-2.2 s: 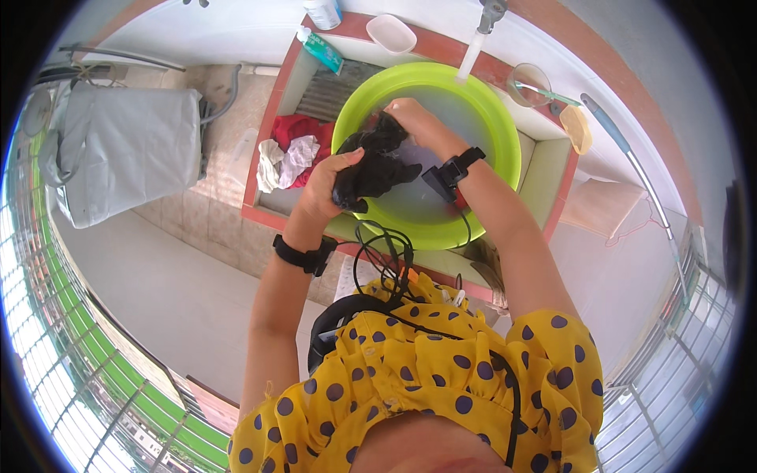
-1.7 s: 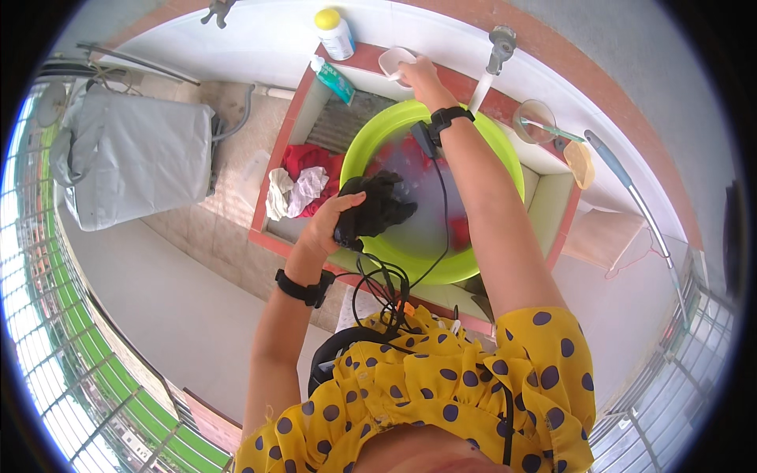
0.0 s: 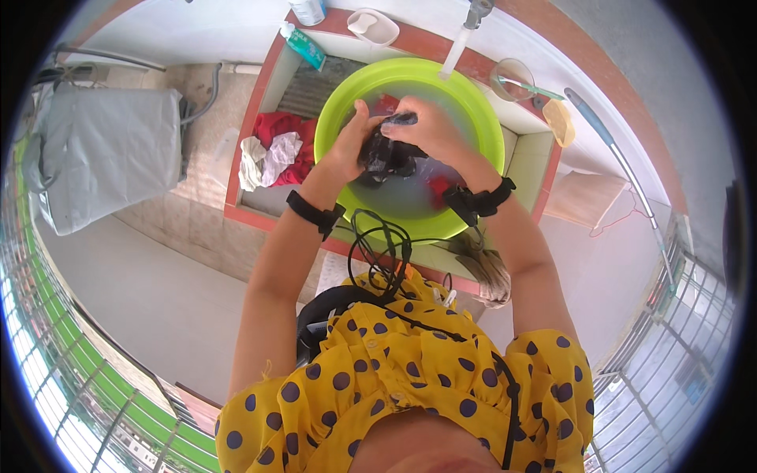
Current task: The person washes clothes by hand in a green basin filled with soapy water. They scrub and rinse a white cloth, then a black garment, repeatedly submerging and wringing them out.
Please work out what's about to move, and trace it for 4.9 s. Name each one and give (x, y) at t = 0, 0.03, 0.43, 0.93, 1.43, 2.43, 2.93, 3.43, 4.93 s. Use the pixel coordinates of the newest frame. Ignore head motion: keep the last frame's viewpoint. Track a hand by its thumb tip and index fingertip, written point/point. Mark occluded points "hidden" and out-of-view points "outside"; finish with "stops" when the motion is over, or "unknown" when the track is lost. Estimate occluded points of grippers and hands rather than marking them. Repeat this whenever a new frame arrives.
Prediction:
black garment: (387, 150) (391, 148) (392, 151) (380, 175) (390, 154) (379, 158) (402, 153) (397, 144) (402, 150)
left hand: (363, 102)/(401, 123) (365, 102)/(402, 123) (374, 97)/(413, 114) (393, 118)/(409, 122) (370, 99)/(413, 113) (393, 118)/(406, 121) (396, 116)/(413, 129) (381, 93)/(418, 112) (376, 93)/(410, 102)
right hand: (389, 129)/(397, 120) (396, 119)/(401, 114) (399, 124)/(407, 113) (383, 123)/(396, 128) (390, 152)/(387, 127) (383, 115)/(390, 122) (402, 103)/(409, 110) (397, 146)/(409, 114) (389, 121)/(398, 97)

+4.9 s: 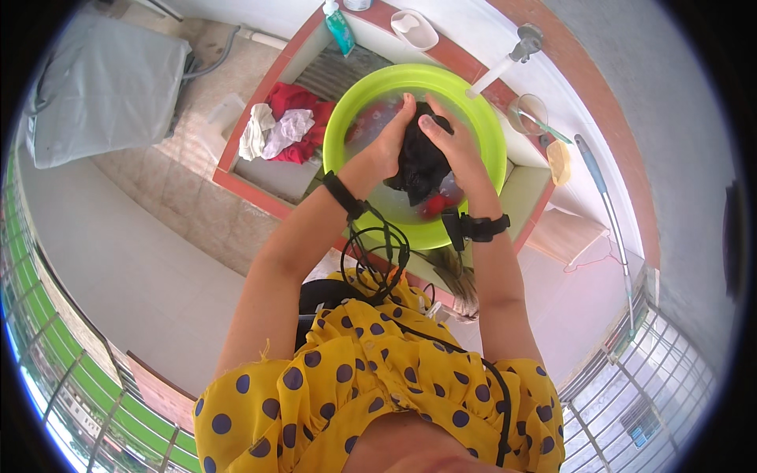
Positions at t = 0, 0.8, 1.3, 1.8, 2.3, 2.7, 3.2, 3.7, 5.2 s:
black garment: (421, 154) (431, 147) (433, 159) (417, 143) (391, 152) (408, 144) (406, 148) (391, 164) (435, 138)
left hand: (412, 93)/(439, 111) (435, 118)/(447, 113) (434, 142)/(414, 133) (397, 144)/(372, 120) (376, 155)/(373, 143) (400, 140)/(412, 130) (367, 138)/(383, 124) (378, 178)/(377, 158) (389, 144)/(395, 125)
right hand: (419, 123)/(431, 103) (423, 128)/(438, 120) (455, 135)/(444, 137) (442, 165)/(457, 146) (405, 173)/(408, 145) (400, 158)/(406, 152) (447, 165)/(447, 148) (426, 180)/(423, 169) (479, 152)/(477, 131)

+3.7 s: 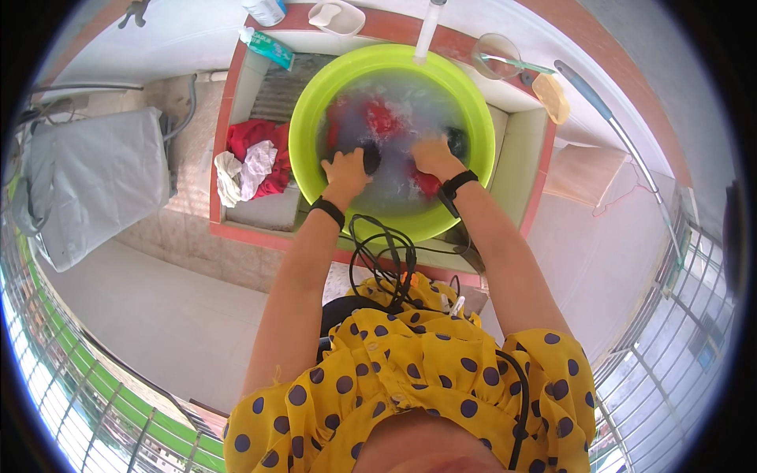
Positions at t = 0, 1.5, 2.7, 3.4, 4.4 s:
black garment: (374, 157) (398, 120) (385, 96) (359, 114) (417, 118)
left hand: (364, 176)/(357, 157) (350, 147)/(350, 124) (356, 118)/(360, 87) (330, 125)/(329, 95) (405, 139)/(402, 115)
right hand: (416, 160)/(410, 149) (452, 117)/(441, 95) (400, 137)/(399, 126) (441, 121)/(439, 107) (427, 102)/(423, 94)

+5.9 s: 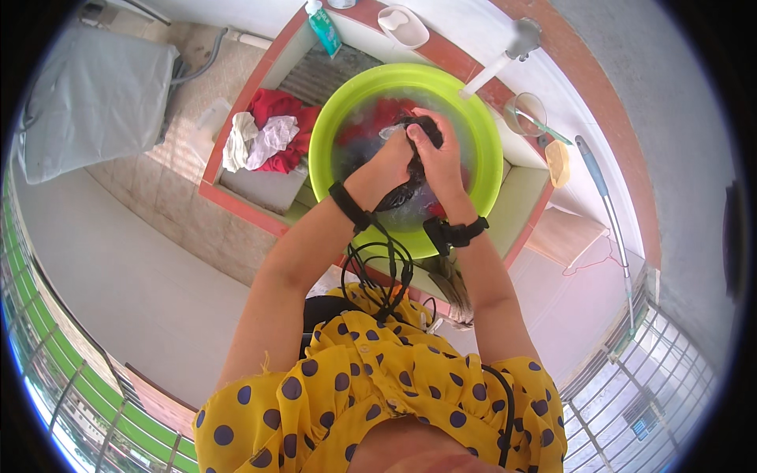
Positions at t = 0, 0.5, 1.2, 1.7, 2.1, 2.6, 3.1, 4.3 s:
black garment: (416, 154) (433, 153) (438, 155) (442, 155) (412, 160) (432, 156) (417, 158) (424, 166)
left hand: (426, 123)/(438, 125) (433, 138)/(412, 136) (428, 182)/(442, 149) (410, 152)/(420, 141) (401, 119)/(417, 135) (411, 115)/(424, 138) (408, 111)/(434, 131) (423, 135)/(411, 141)
right hand: (411, 129)/(420, 115) (449, 119)/(439, 128) (444, 131)/(445, 126) (489, 129)/(485, 121) (425, 135)/(421, 123) (444, 133)/(444, 131) (434, 140)/(442, 124) (450, 134)/(442, 136)

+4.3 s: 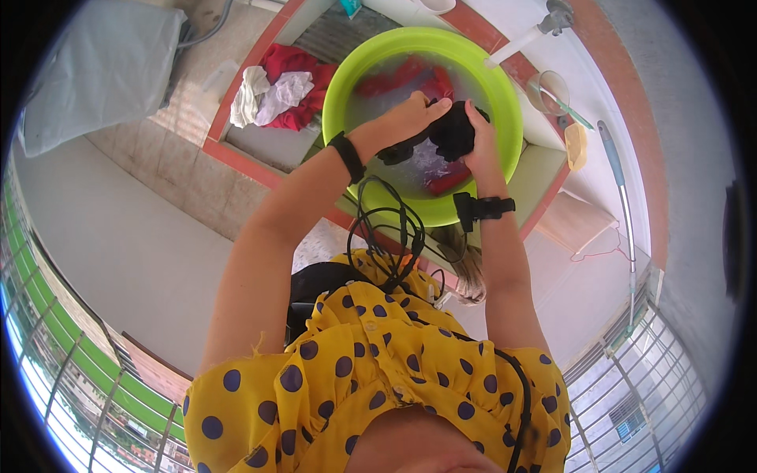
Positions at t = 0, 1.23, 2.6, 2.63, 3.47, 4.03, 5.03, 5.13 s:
black garment: (442, 132) (461, 124) (437, 141) (437, 143) (416, 114) (437, 114) stops
left hand: (445, 100)/(429, 106) (423, 85)/(452, 100) (437, 104)/(428, 101) (436, 106)/(427, 102) (393, 132)/(389, 127) (415, 130)/(405, 116) (398, 95)/(385, 98) (396, 92)/(384, 97)
right hand: (472, 102)/(463, 104) (498, 128)/(496, 100) (450, 106)/(442, 104) (448, 109)/(438, 109) (413, 132)/(423, 113) (464, 104)/(457, 96) (492, 114)/(482, 116) (484, 114)/(478, 118)

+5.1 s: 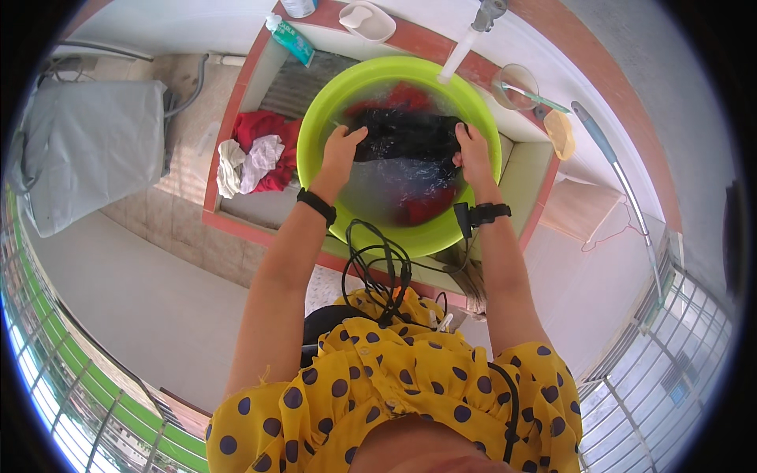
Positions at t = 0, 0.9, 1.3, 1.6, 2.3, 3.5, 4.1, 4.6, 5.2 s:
black garment: (408, 136) (390, 142) (388, 159) (392, 130) (400, 130) (363, 105) (370, 124) (402, 152) (425, 178)
left hand: (364, 130)/(357, 136) (363, 130)/(361, 144) (403, 107)/(411, 118) (379, 68)/(379, 67) (339, 83)/(348, 69) (382, 100)/(394, 80) (341, 95)/(348, 78) (363, 143)/(345, 137) (403, 117)/(435, 146)
right hand: (456, 128)/(451, 133) (421, 143)/(431, 132) (387, 155)/(394, 140) (425, 127)/(423, 117) (495, 112)/(495, 95) (361, 161)/(361, 114) (427, 152)/(437, 127) (455, 153)/(456, 112) (451, 218)/(433, 189)

